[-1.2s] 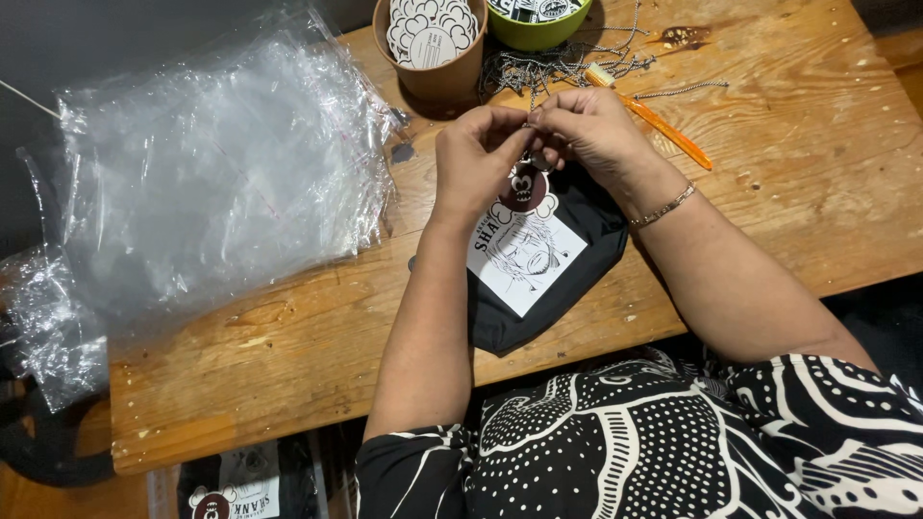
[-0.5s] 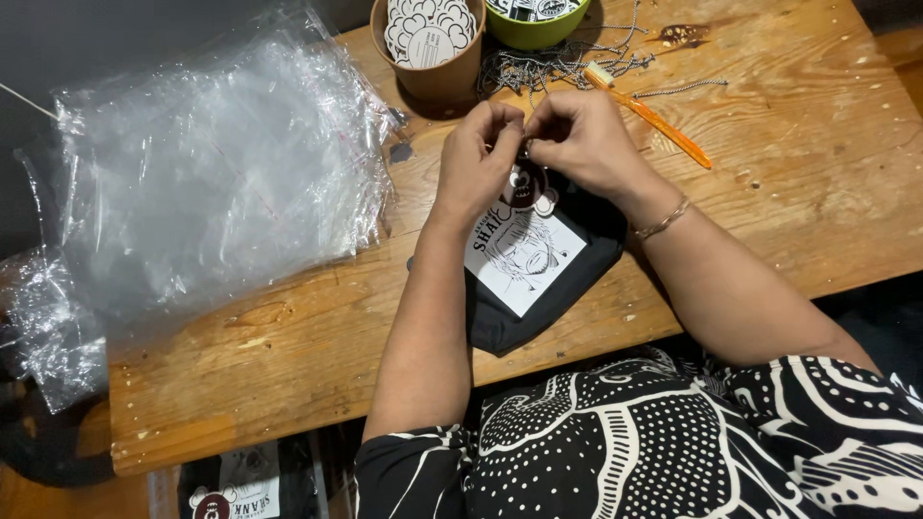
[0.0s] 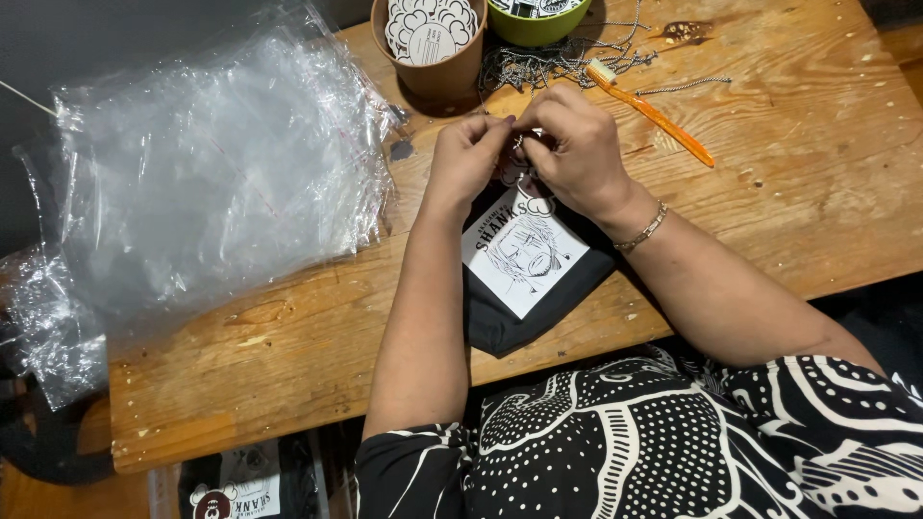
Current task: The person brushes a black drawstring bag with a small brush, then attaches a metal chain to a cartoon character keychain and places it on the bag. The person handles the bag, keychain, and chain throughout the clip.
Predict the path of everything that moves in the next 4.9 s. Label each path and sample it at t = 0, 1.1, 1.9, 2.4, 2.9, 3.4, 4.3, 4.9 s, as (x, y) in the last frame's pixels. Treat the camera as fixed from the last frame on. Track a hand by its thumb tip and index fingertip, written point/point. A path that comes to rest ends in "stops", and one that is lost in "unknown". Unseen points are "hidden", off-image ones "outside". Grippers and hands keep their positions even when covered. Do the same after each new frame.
bear-shaped cartoon keychain tag: (525, 180) (532, 177) (537, 174) (543, 174) (538, 182) (536, 182) (535, 178) (537, 186)
metal ball chain: (516, 133) (526, 122) (532, 117) (529, 127) (522, 132) (520, 133) (509, 157) (523, 164)
left hand: (510, 126)/(515, 139) (525, 127)/(527, 118) (528, 133)/(529, 112) (527, 144)/(521, 147) (511, 126)/(518, 121) (519, 122)/(511, 140) (483, 119)/(485, 140) (511, 120)/(508, 137)
right hand: (532, 130)/(523, 126) (530, 128)/(518, 142) (531, 126)/(524, 149) (528, 131)/(526, 131) (541, 126)/(529, 126) (529, 130)/(532, 128) (533, 204)/(544, 190) (521, 187)/(528, 180)

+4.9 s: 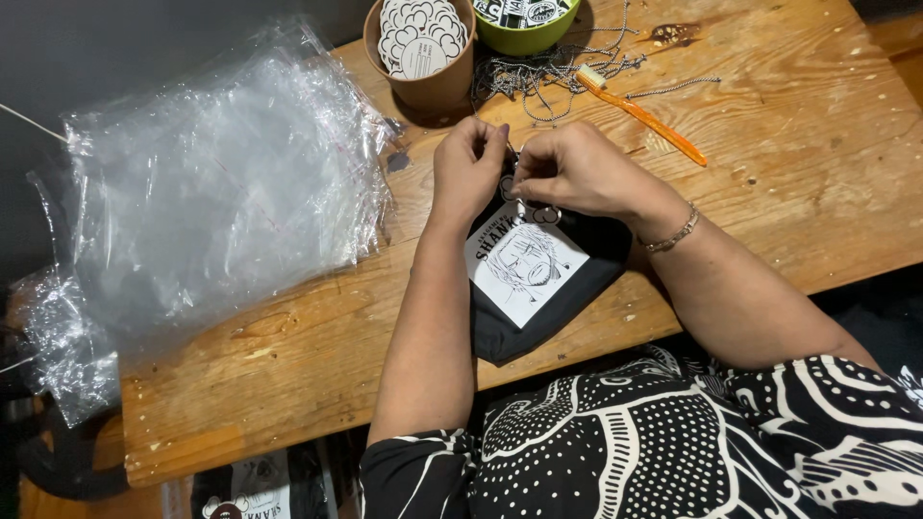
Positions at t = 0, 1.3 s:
left hand: (502, 128)/(501, 145) (522, 158)/(518, 162)

